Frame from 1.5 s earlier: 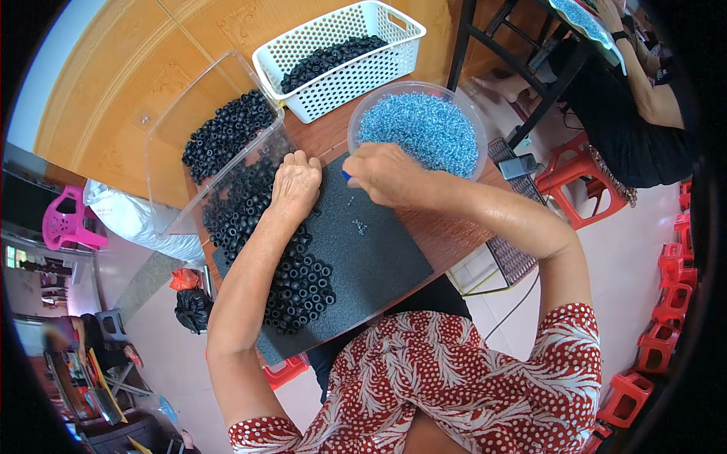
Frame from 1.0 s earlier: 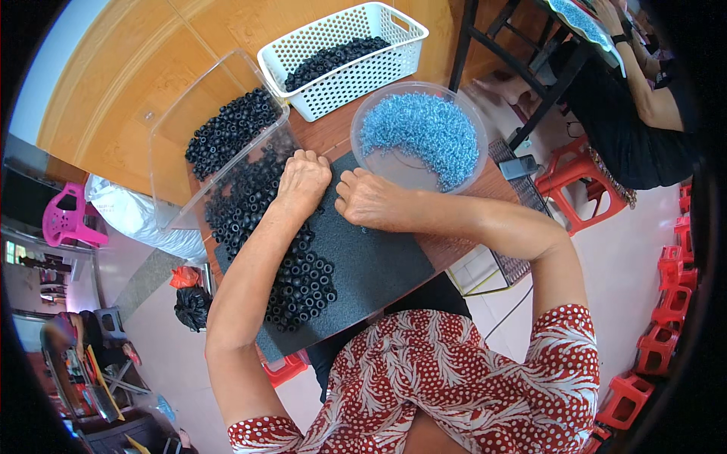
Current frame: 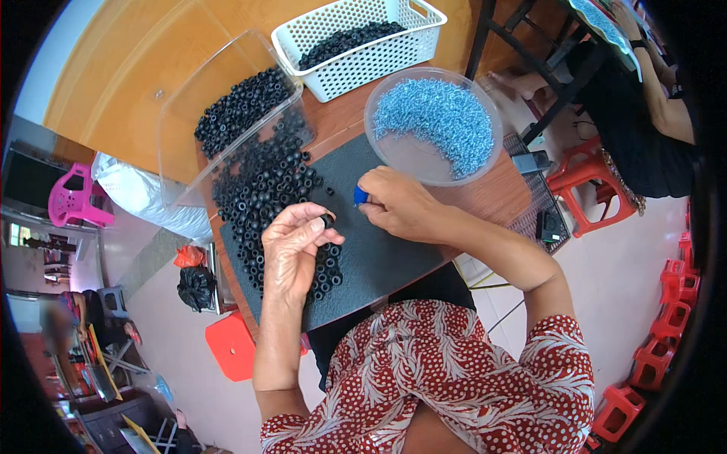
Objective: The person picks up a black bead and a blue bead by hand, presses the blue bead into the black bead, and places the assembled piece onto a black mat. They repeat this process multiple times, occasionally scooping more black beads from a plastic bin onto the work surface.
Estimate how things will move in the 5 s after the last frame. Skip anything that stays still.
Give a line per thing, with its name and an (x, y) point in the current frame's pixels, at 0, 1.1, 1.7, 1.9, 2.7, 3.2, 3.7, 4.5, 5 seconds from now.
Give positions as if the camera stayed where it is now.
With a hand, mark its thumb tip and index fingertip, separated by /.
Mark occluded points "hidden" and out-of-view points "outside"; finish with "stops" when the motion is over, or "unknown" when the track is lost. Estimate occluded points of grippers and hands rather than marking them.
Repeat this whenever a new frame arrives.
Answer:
black ring bead: (327, 220) (345, 254) (334, 259) (333, 260) (345, 252) (350, 255) (356, 254) (363, 258) (362, 256)
left hand: (318, 218)/(318, 208) (351, 262)/(342, 245) (332, 266)/(331, 249) (329, 265)/(331, 249) (340, 255)/(344, 240) (346, 254)/(353, 243) (353, 254)/(359, 241) (359, 255)/(367, 246) (354, 249)/(357, 242)
right hand: (367, 206)/(372, 197) (352, 257)/(362, 250) (336, 197)/(346, 186) (334, 194)/(338, 184) (361, 248)/(358, 238) (365, 252)/(357, 244) (369, 247)/(368, 237) (375, 259)/(373, 240) (363, 266)/(378, 248)

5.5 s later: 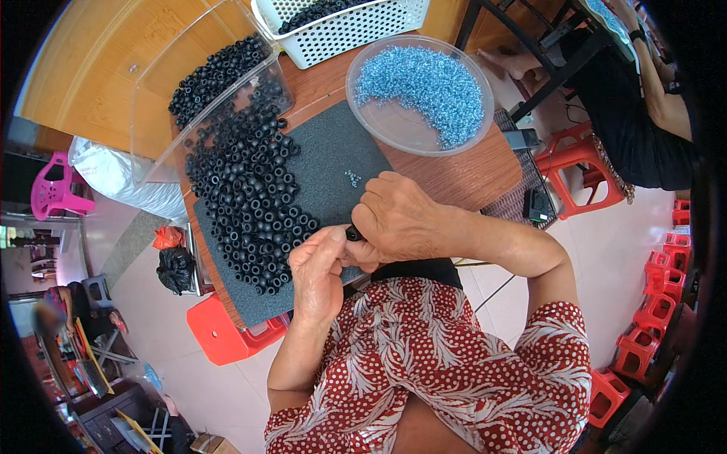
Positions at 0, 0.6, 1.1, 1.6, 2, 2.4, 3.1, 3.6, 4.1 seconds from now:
black ring bead: (353, 234) (351, 142) (349, 68) hidden hidden hidden hidden hidden hidden
black ring bead: hidden hidden hidden hidden hidden hidden hidden (308, 210) (330, 244)
left hand: (337, 231)/(354, 228) (346, 241)/(367, 242) (274, 186)/(271, 174) (287, 173)/(296, 151) (297, 193)/(302, 168) (293, 195)/(298, 174) (324, 177)/(324, 170) (304, 207)/(306, 195) (327, 244)/(326, 230)
right hand: (356, 245)/(379, 225) (366, 256)/(386, 245) (337, 86)/(365, 78) (324, 53)/(331, 46) (285, 142)/(295, 134) (288, 133)/(296, 130) (350, 163)/(347, 157) (374, 184)/(371, 179) (377, 190)/(358, 183)

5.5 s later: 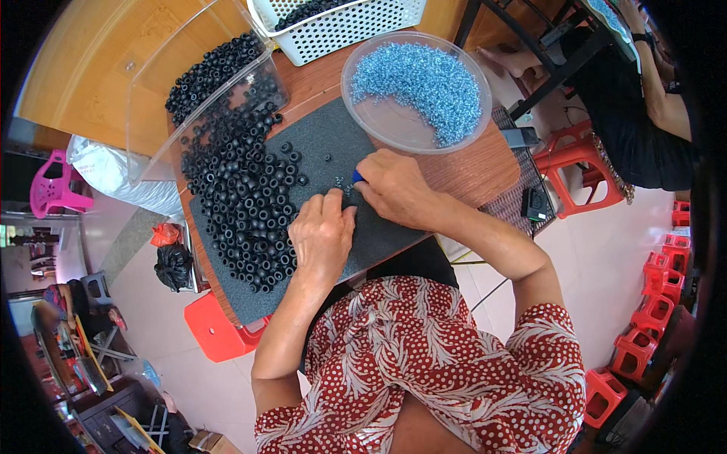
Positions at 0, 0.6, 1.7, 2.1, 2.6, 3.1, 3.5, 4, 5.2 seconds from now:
black ring bead: hidden hidden (326, 207) (327, 220) (336, 239) (335, 238) (323, 237) (313, 230) (331, 223)
left hand: (344, 207)/(338, 196) (338, 195)/(333, 196) (320, 204)/(326, 194) (327, 223)/(314, 200) (342, 245)/(331, 228) (341, 244)/(331, 227) (322, 245)/(317, 225) (313, 233)/(310, 218) (331, 229)/(324, 209)
right hand: (363, 188)/(369, 180) (360, 188)/(363, 183) (354, 195)/(360, 187) (344, 216)/(347, 206) (345, 242)/(356, 233) (341, 235)/(350, 231) (342, 165)/(340, 159) (338, 185)/(334, 171) (349, 222)/(345, 205)

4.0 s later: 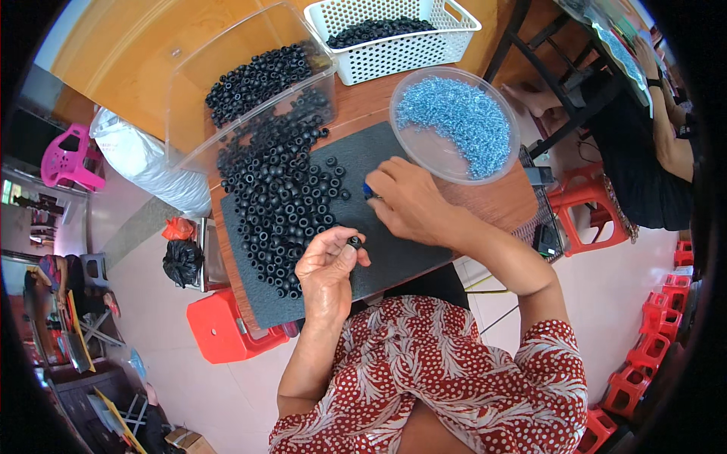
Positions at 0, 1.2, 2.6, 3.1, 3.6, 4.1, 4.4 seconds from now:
black ring bead: (354, 242) (374, 237) (393, 248) (396, 247) (402, 251) stops
left hand: (355, 245)/(352, 230) (372, 242)/(366, 223) (394, 248)/(392, 235) (393, 250)/(393, 236) (397, 252)/(404, 244) stops
right hand: (378, 203)/(378, 190) (391, 237)/(391, 221) (408, 246)/(407, 233) (412, 247)/(412, 233) (414, 251)/(416, 238) stops

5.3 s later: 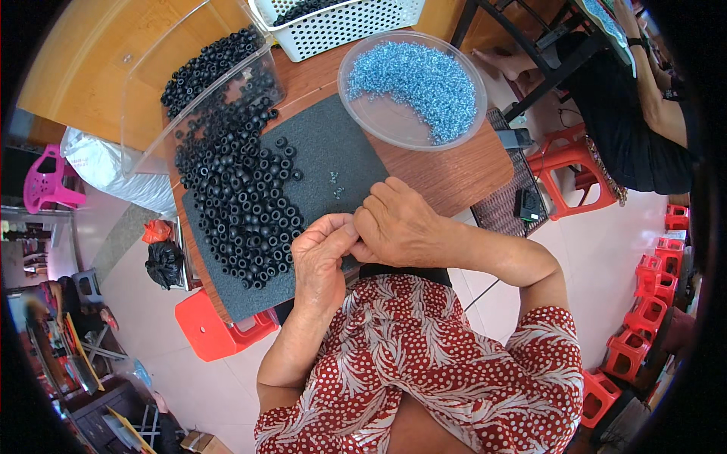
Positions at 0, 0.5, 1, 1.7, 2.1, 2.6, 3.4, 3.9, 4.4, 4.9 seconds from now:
left hand: (350, 224)/(357, 221) (348, 240)/(366, 236) (356, 243)/(373, 241) (350, 229)/(358, 220) (347, 233)/(363, 228) (349, 236)/(370, 237) (271, 227)/(272, 216) (333, 258)/(324, 232) (330, 238)/(315, 207) (322, 286)/(323, 273)
right hand: (360, 239)/(376, 226) (365, 244)/(387, 233) (370, 253)/(389, 237) (362, 238)/(374, 223) (370, 240)/(387, 231) (372, 247)/(389, 241) outside (314, 135)/(305, 127) (329, 148)/(320, 142) (366, 182)/(357, 177)

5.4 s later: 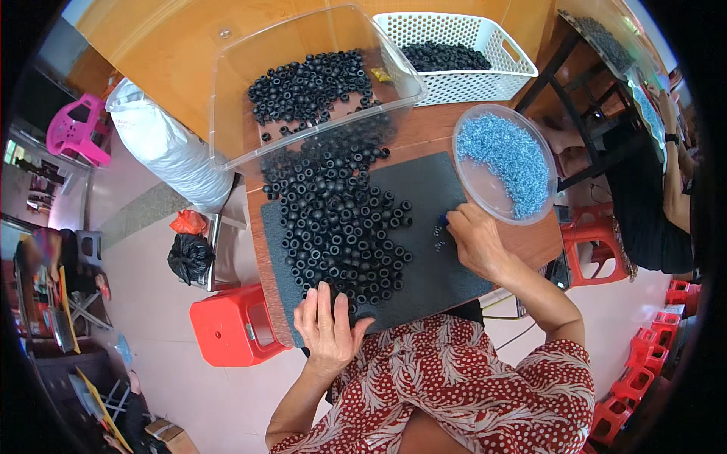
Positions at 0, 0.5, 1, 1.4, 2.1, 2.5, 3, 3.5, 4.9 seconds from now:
clear plastic bin: (312, 91) (312, 91) (309, 87) (309, 87) (306, 85) (305, 81) (306, 77) (304, 90) (305, 97)
left hand: (371, 318)/(337, 294) (332, 282)/(302, 253) (228, 130)/(214, 139) (234, 135)/(233, 143) (229, 136)/(228, 138) (233, 155)/(227, 154) (223, 141)/(219, 138) (218, 132)/(214, 128) (304, 106)/(311, 129)
right hand: (461, 232)/(454, 224) (447, 208)/(450, 200) (401, 70)/(415, 70) (402, 76)/(410, 75) (399, 74)/(409, 75) (412, 93)/(422, 91) (404, 81)/(417, 79) (402, 68)/(409, 71) (293, 107)/(329, 113)

